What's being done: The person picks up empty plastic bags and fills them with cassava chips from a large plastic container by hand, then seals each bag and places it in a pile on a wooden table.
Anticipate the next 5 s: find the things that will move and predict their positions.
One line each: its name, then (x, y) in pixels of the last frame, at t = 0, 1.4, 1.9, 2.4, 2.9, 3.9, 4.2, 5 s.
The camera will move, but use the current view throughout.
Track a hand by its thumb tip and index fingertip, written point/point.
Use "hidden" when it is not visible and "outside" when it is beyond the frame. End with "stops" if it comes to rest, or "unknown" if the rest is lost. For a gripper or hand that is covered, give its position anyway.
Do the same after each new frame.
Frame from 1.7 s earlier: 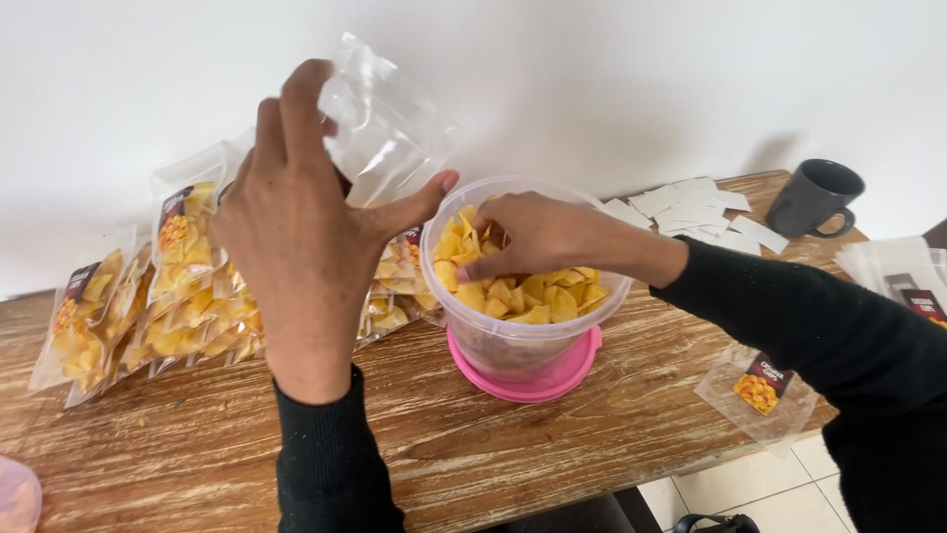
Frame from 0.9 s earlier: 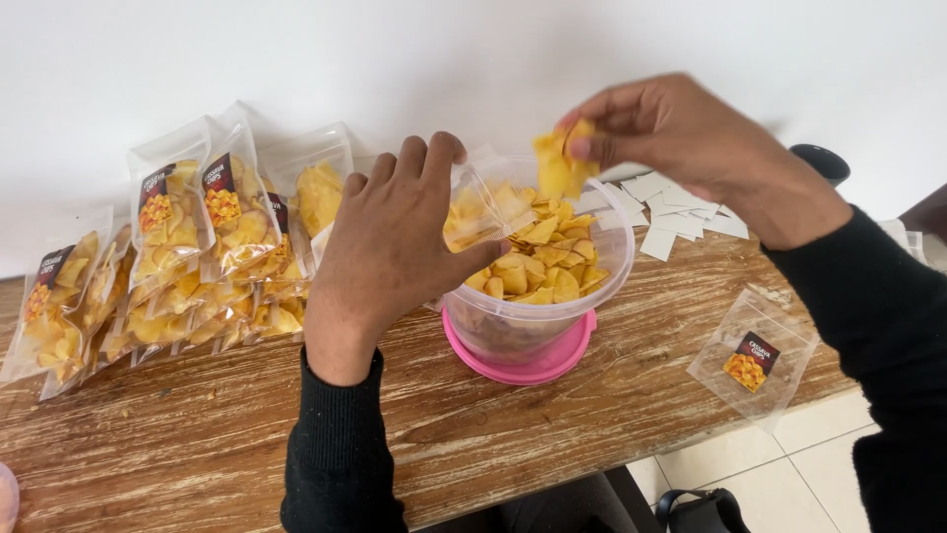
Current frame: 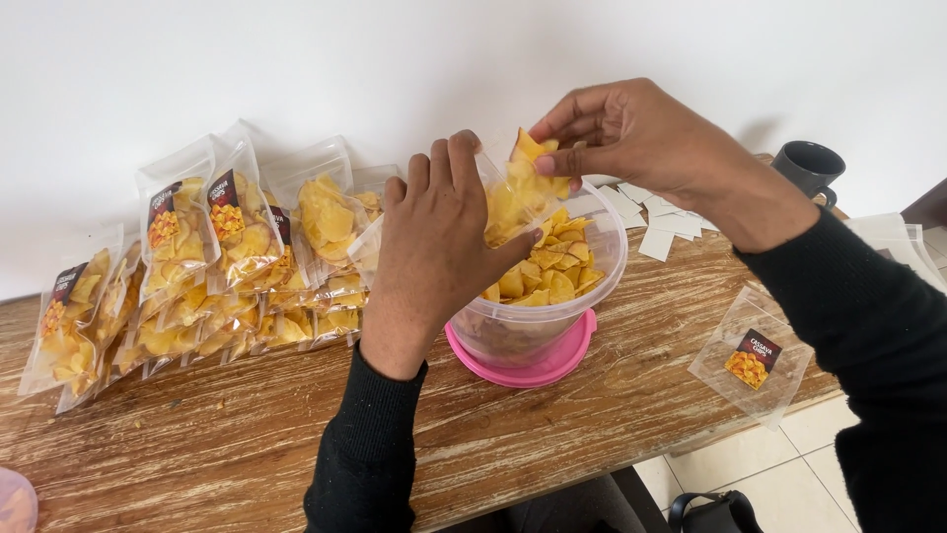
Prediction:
clear zip bag with cassava chips label: (481, 215) (495, 208) (407, 204) (418, 206) (470, 210) (487, 221) (485, 224) (499, 208)
handful of yellow cassava chips: (533, 170) (513, 210) hidden hidden hidden hidden hidden hidden
handful of yellow cassava chips: hidden hidden hidden (490, 244) (537, 127) (539, 157) (546, 157) (521, 186)
left hand: (539, 236)/(473, 150) (563, 225)/(488, 144) (459, 216)/(370, 152) (470, 238)/(382, 147) (520, 237)/(448, 143) (536, 235)/(475, 141) (543, 231)/(482, 138) (560, 221)/(494, 139)
right hand: (541, 174)/(529, 147) (517, 153)/(520, 141) (477, 296)/(457, 244) (497, 252)/(488, 232) (550, 129)/(544, 85) (549, 168)/(543, 140) (547, 146)/(545, 143) (538, 157)/(518, 154)

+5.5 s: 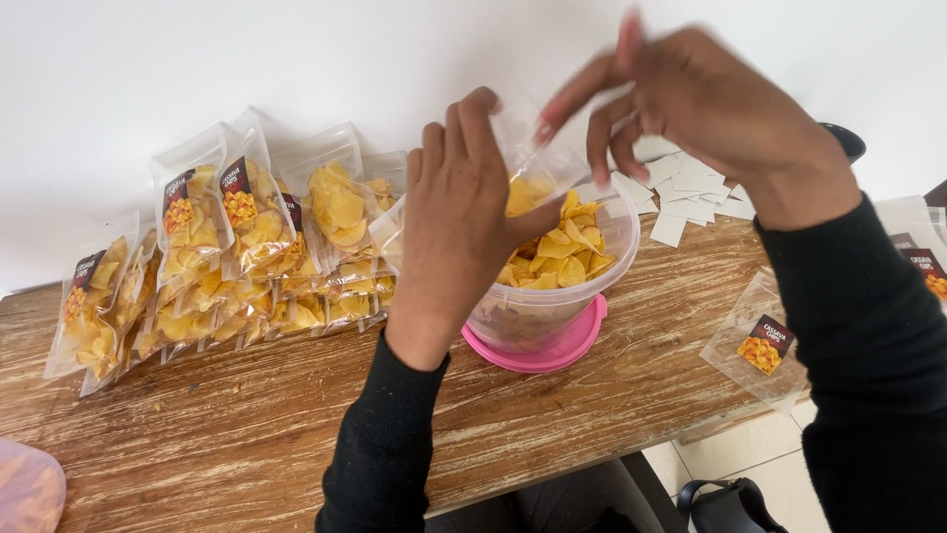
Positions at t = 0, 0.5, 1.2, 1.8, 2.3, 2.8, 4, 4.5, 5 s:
clear zip bag with cassava chips label: (511, 185) (449, 171) (461, 182) (501, 181) (476, 172) (457, 171) (553, 271) (572, 385) (601, 442)
handful of yellow cassava chips: hidden hidden (533, 175) (545, 148) (493, 156) (464, 171) hidden hidden hidden
left hand: (560, 206)/(501, 116) (498, 200)/(424, 132) (499, 220)/(426, 133) (548, 212)/(484, 125) (525, 197)/(446, 124) (510, 192)/(430, 128) (625, 319)/(506, 186) (592, 446)/(571, 381) (591, 405)/(589, 343)
right hand: (620, 33)/(556, 131) (500, 232)/(531, 233) (528, 168)/(525, 164) (530, 129)/(516, 121) (537, 62)/(511, 77) (522, 215)/(530, 209) (622, 246)/(623, 256) (638, 394)/(610, 386) (615, 406)/(599, 387)

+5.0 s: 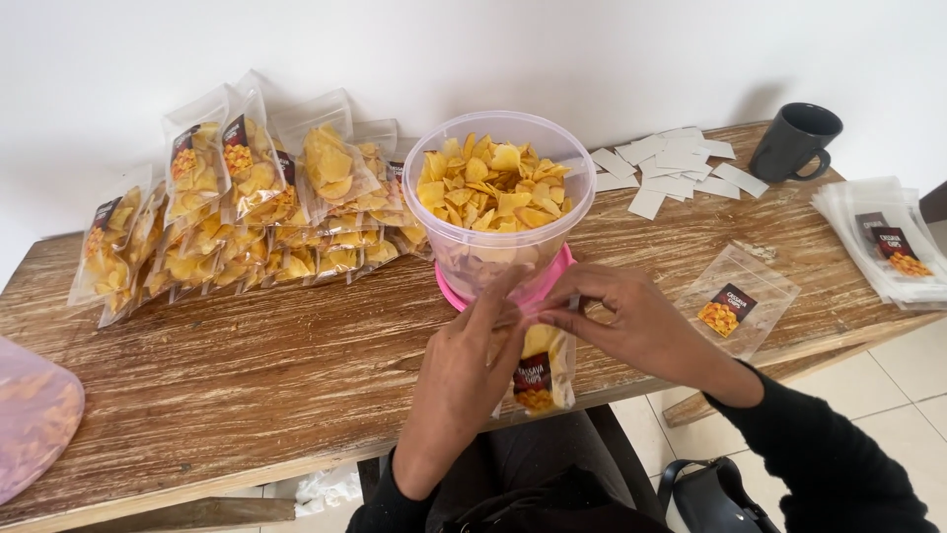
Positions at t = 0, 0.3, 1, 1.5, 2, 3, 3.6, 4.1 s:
clear zip bag with cassava chips label: (536, 363) (529, 389) (387, 415) (335, 384) (302, 65) (310, 168) stops
filled bag of cassava chips: (108, 237) (108, 237) (108, 237) (108, 237) (108, 237) (69, 283) (73, 272) (84, 260)
left hand: (525, 327)/(522, 269) (504, 366)/(499, 363) (357, 384)/(330, 363) (235, 349)/(258, 331) (21, 135)/outside (116, 253)/(101, 258) (48, 274)/(19, 278) (38, 255)/(8, 258)
right hand: (543, 325)/(534, 313) (536, 362)/(528, 352) (359, 370)/(352, 363) (345, 311)/(343, 330) (309, 123)/(327, 72) (259, 227)/(238, 183) (295, 369)/(255, 337) (385, 374)/(361, 342)

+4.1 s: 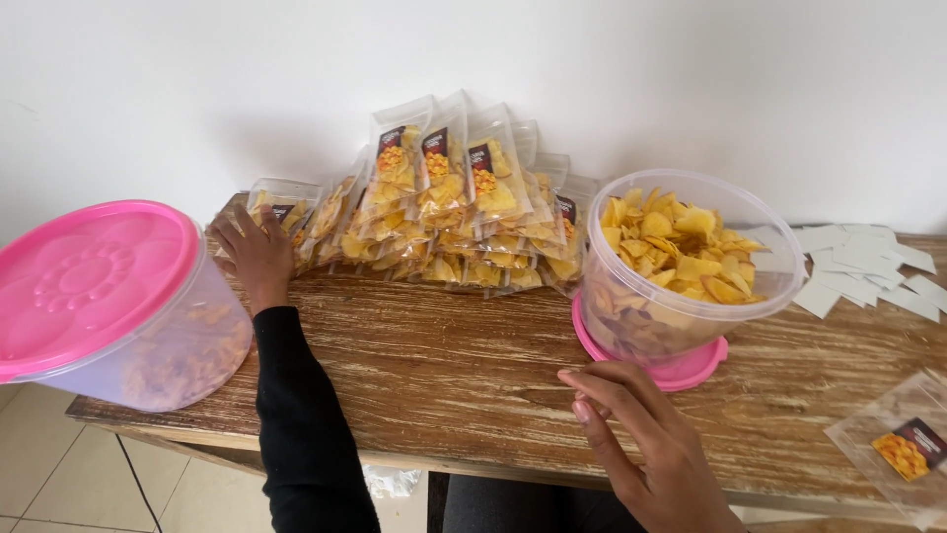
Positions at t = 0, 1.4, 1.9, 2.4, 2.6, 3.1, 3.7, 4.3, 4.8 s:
clear zip bag with cassava chips label: (903, 447) (857, 434) (858, 423) (870, 459) (866, 455) (881, 392) (889, 393) (862, 364) (851, 421)
left hand: (263, 210)/(236, 205) (888, 407)/(853, 407) (919, 499)/(934, 386) (911, 527)/outside outside (911, 514)/outside (914, 477)/(944, 450) (904, 466)/(931, 436) (868, 440)/(881, 428)
right hand: (584, 415)/(563, 375) outside outside/(943, 440) outside/(921, 456) outside/(926, 460) outside outside/(940, 433) outside/(939, 441) (855, 461)/(875, 502)

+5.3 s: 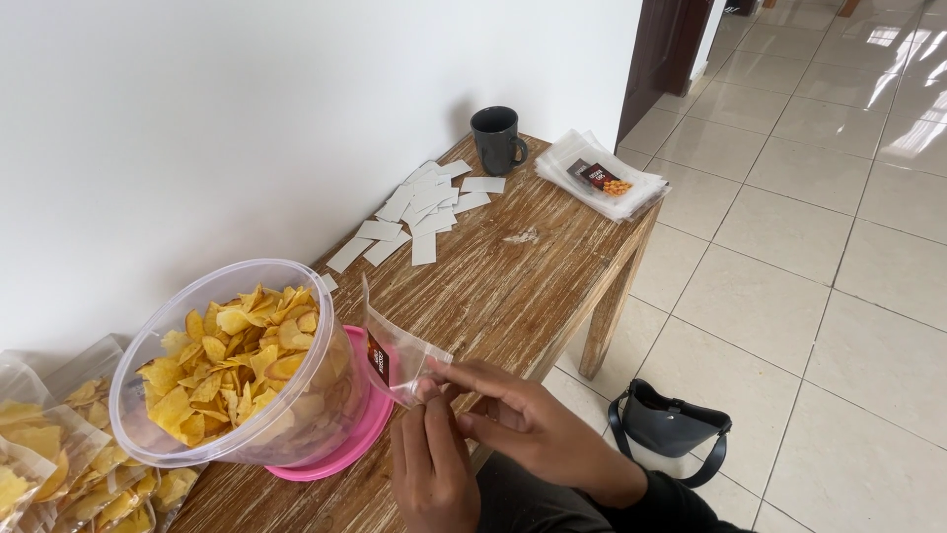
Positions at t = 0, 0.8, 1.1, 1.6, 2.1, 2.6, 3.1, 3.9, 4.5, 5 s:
clear zip bag with cassava chips label: (397, 355) (398, 366) (405, 348) (224, 424) (37, 414) outside outside (110, 395) (99, 389) (3, 420)
handful of yellow cassava chips: hidden hidden hidden hidden hidden hidden (170, 339) (106, 348) (42, 296) hidden
left hand: (452, 404)/(434, 382) (464, 423)/(464, 449) (464, 443)/(450, 414) (315, 384)/(316, 372) (151, 382)/outside (94, 387)/outside (66, 421)/outside (182, 368)/(45, 335) (166, 375)/(34, 339) (77, 386)/outside
right hand: (458, 419)/(428, 364) (453, 468)/(419, 430) (449, 461)/(415, 376) (390, 513)/(301, 379) (157, 318)/(109, 300) (195, 388)/(188, 363) (163, 358)/(146, 324) (81, 364)/(91, 329) (34, 335)/(16, 299) (119, 349)/(97, 337)

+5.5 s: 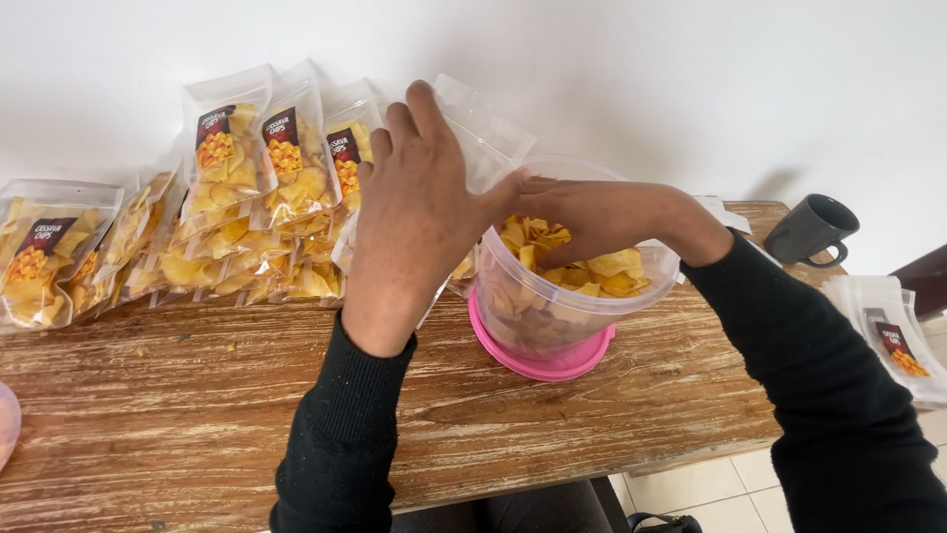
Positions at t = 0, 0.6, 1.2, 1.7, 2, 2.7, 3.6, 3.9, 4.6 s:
clear zip bag with cassava chips label: (466, 160) (492, 199) (531, 207) (538, 193) (545, 200) (556, 193) (508, 170) (507, 175) (546, 202)
handful of yellow cassava chips: hidden (597, 167) (600, 167) (609, 137) (596, 155) (573, 179) (521, 160) (523, 171) (579, 192)
handful of yellow cassava chips: hidden hidden hidden hidden hidden hidden hidden (591, 176) (647, 116)
left hand: (529, 172)/(427, 92) (545, 233)/(483, 131) (589, 241)/(559, 134) (604, 219)/(527, 127) (610, 227)/(544, 127) (617, 223)/(546, 148) (562, 207)/(483, 110) (552, 217)/(488, 108) (595, 233)/(555, 126)
right hand: (537, 269)/(488, 219) (605, 180)/(601, 177) (612, 184)/(595, 156) (606, 143)/(600, 119) (597, 153)/(571, 124) (589, 121)/(588, 64) (575, 231)/(538, 206) (576, 198)/(567, 179) (638, 106)/(636, 107)

